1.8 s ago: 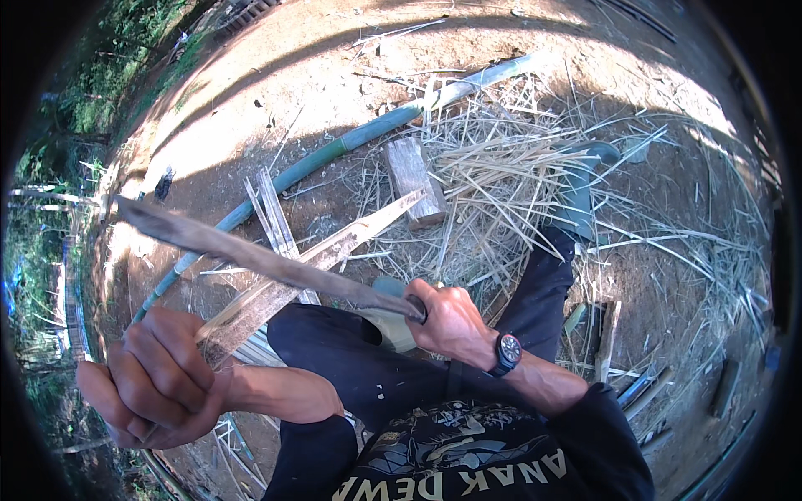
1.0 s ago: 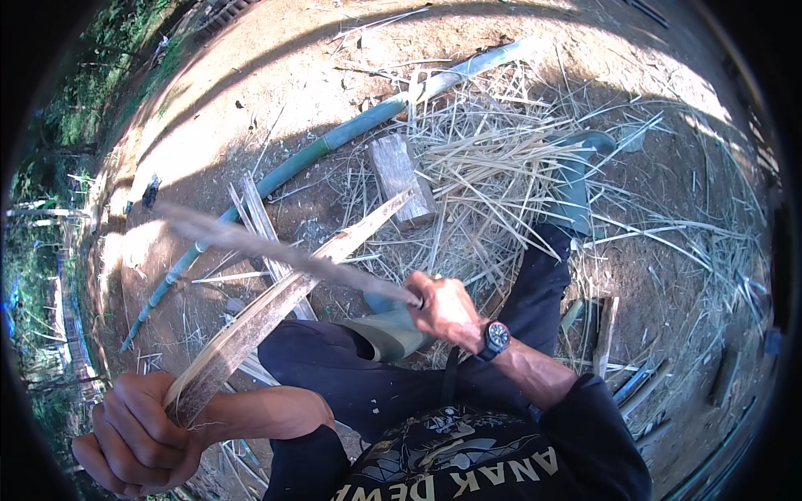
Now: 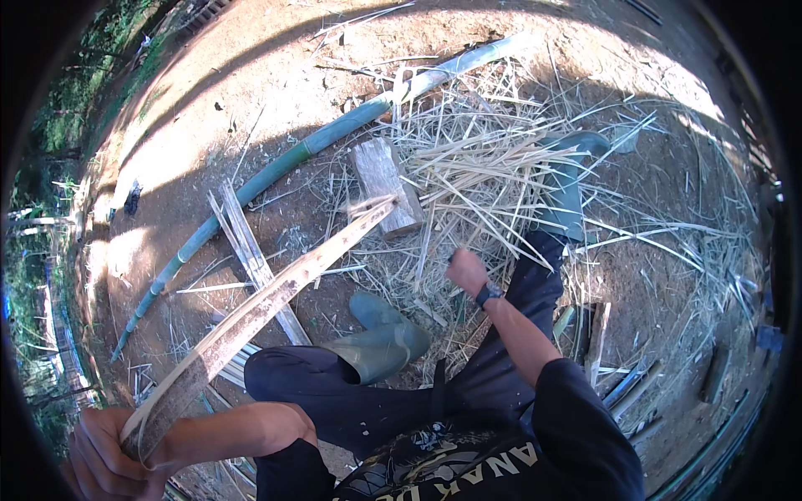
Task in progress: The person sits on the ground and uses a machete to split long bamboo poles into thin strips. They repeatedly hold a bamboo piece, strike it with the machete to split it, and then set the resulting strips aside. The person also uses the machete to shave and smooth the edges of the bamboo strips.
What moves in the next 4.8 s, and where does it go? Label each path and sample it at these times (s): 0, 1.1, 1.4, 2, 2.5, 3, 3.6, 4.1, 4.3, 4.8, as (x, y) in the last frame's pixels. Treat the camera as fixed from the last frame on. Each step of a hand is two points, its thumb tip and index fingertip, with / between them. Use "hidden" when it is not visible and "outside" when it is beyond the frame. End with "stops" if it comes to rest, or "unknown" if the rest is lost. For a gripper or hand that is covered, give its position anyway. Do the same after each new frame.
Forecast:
machete: (407, 229) (277, 318) (295, 300) (345, 261) (403, 233) (409, 222) (429, 219) (434, 236) (399, 225) (329, 283)
long flat bamboo strip: (276, 296) (278, 399) (275, 377) (279, 344) (295, 310) (281, 300) (299, 293) (306, 359) (259, 345) (228, 408)
right hand: (447, 266)/(449, 261) (411, 349)/(410, 333) (408, 342)/(409, 329) (423, 309)/(423, 300) (451, 272)/(451, 265) (457, 261)/(459, 257) (454, 266)/(455, 264) (446, 300)/(450, 301) (433, 309)/(435, 295) (406, 336)/(407, 325)

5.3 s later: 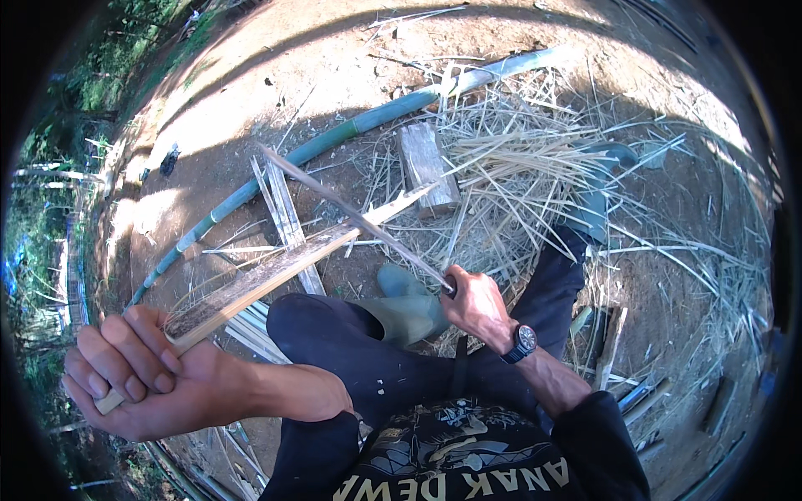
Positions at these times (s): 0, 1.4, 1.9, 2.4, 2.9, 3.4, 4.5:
machete: (371, 229) (442, 207) (448, 209) (456, 207) (367, 231) (364, 243) (470, 207)
long flat bamboo strip: (288, 264) hidden hidden hidden (306, 271) (312, 278) (323, 226)
right hand: (447, 292)/(446, 282) (478, 248)/(479, 245) (484, 254)/(486, 251) (484, 254)/(487, 254) (441, 298)/(441, 288) (445, 308)/(445, 295) (504, 254)/(507, 253)

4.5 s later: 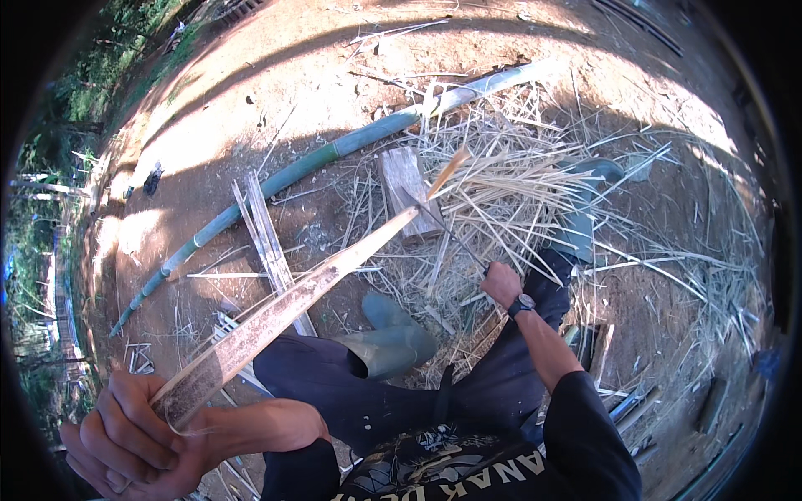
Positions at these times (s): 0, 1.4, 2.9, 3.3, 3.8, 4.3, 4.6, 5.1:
machete: (451, 234) (425, 233) (396, 237) (404, 234) (426, 236) (390, 236) (441, 232) (419, 233)
long flat bamboo strip: (301, 296) (305, 287) (306, 274) (297, 279) (290, 271) (288, 264) (287, 264) (299, 277)
left hand: (84, 457)/(119, 471) (95, 484)/(117, 484) (61, 435)/(103, 463) (56, 420)/(94, 446) (55, 395)/(88, 431) (44, 370)/(67, 406) (46, 379)/(72, 413) (77, 453)/(97, 454)
right hand: (487, 281)/(490, 279) (467, 279)/(468, 274) (450, 292)/(451, 282) (460, 283)/(461, 278) (461, 281)/(464, 278) (450, 285)/(452, 282) (470, 276)/(472, 275) (459, 286)/(460, 279)

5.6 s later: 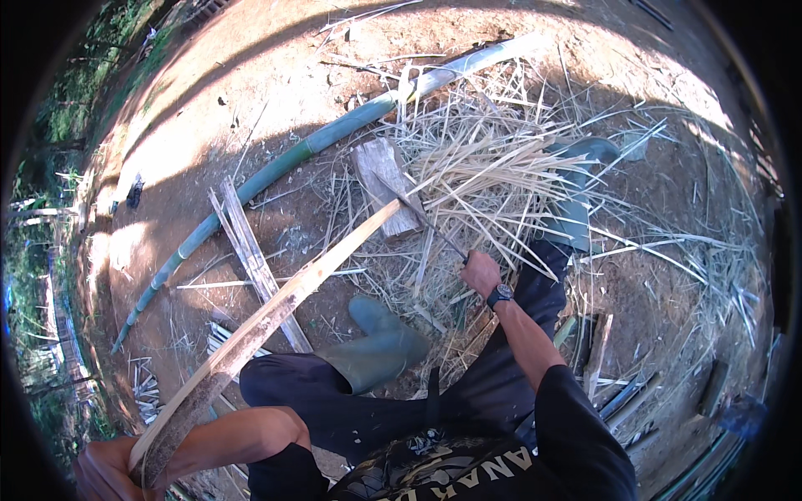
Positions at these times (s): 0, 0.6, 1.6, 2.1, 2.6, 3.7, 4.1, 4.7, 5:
machete: (429, 223) (331, 163) (487, 26) (498, 67) (586, 167) (735, 398) (700, 415) (611, 321) (580, 319)
long flat bamboo strip: (276, 311) (224, 418) (492, 235) (470, 243) (514, 327) (628, 327) (593, 359) (364, 336) (200, 413)
right hand: (467, 269)/(469, 267) (399, 279)/(401, 257) (417, 317)/(430, 290) (437, 339)/(453, 310) (458, 354)/(467, 331) (626, 433)/(621, 431) (664, 406)/(655, 414) (600, 329)/(587, 335) (558, 344)/(552, 344)

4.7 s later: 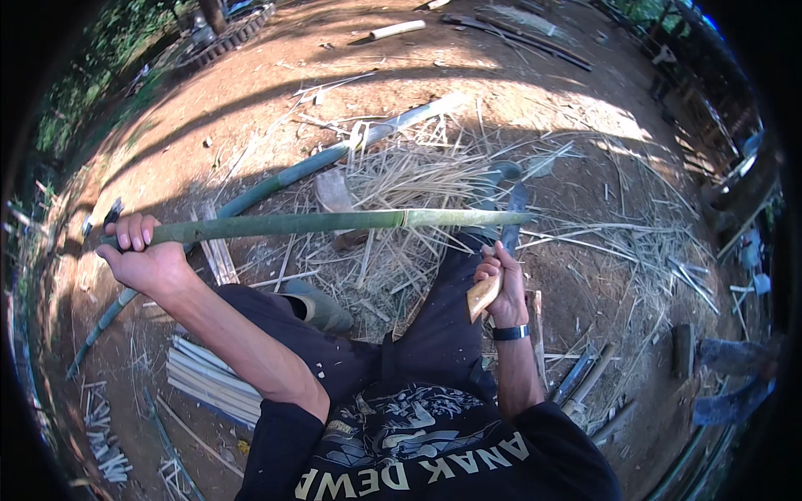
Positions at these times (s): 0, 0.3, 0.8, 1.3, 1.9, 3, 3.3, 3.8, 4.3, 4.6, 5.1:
machete: (509, 234) (488, 246) (349, 211) (281, 232) (293, 236) (363, 238) (362, 233) (311, 226) (341, 231) (348, 239) (314, 232)
long flat bamboo strip: (326, 222) (218, 214) (213, 187) (215, 187) (229, 187) (247, 198) (235, 199) (237, 204) (248, 215) (256, 231) (252, 215)
left hand: (99, 249)/(115, 229) (53, 275)/(70, 229) (84, 193)/(115, 171) (95, 182)/(117, 190) (101, 181)/(123, 196) (89, 167)/(110, 189) (88, 179)/(96, 197) (88, 227)/(111, 248) (84, 237)/(103, 260) (70, 267)/(95, 281) (92, 253)/(112, 279)
right hand: (503, 243)/(494, 250) (476, 270)/(472, 274) (386, 276)/(396, 273) (347, 274)/(349, 268) (349, 274)/(350, 270) (388, 266)/(390, 262) (392, 266)/(394, 268) (361, 270)/(363, 260) (386, 266)/(387, 262) (386, 265)/(389, 262) (370, 270)/(370, 263)

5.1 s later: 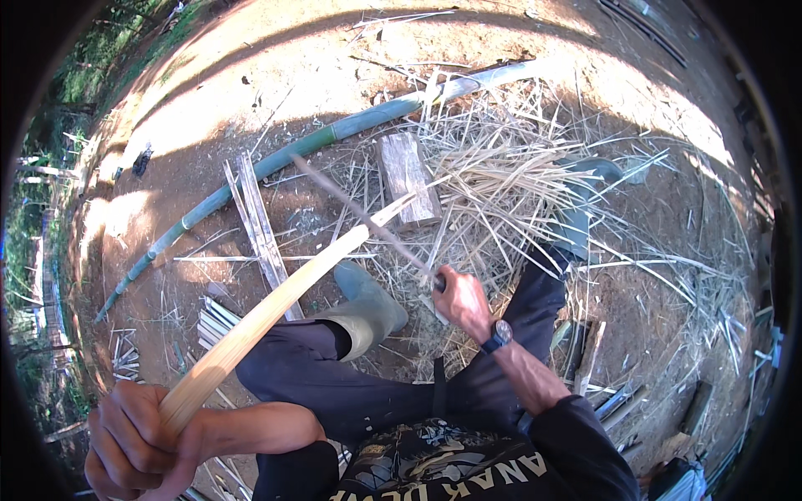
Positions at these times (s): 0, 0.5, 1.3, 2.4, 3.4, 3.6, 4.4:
machete: (373, 227) (308, 267) (416, 231) (331, 260) (402, 225) (330, 267) (445, 214)
long flat bamboo strip: (288, 293) (300, 295) (310, 287) (289, 291) (283, 289) (288, 287) (290, 281)
left hand: (102, 485)/(136, 487) (122, 494)/(139, 486) outside (109, 485)/(140, 484) (123, 477)/(136, 467) (105, 481)/(140, 483) (118, 479)/(116, 448)
right hand: (439, 289)/(439, 278) (416, 313)/(414, 300) (454, 273)/(456, 267) (419, 303)/(419, 291) (456, 277)/(458, 271) (432, 302)/(432, 285) (483, 258)/(485, 257)

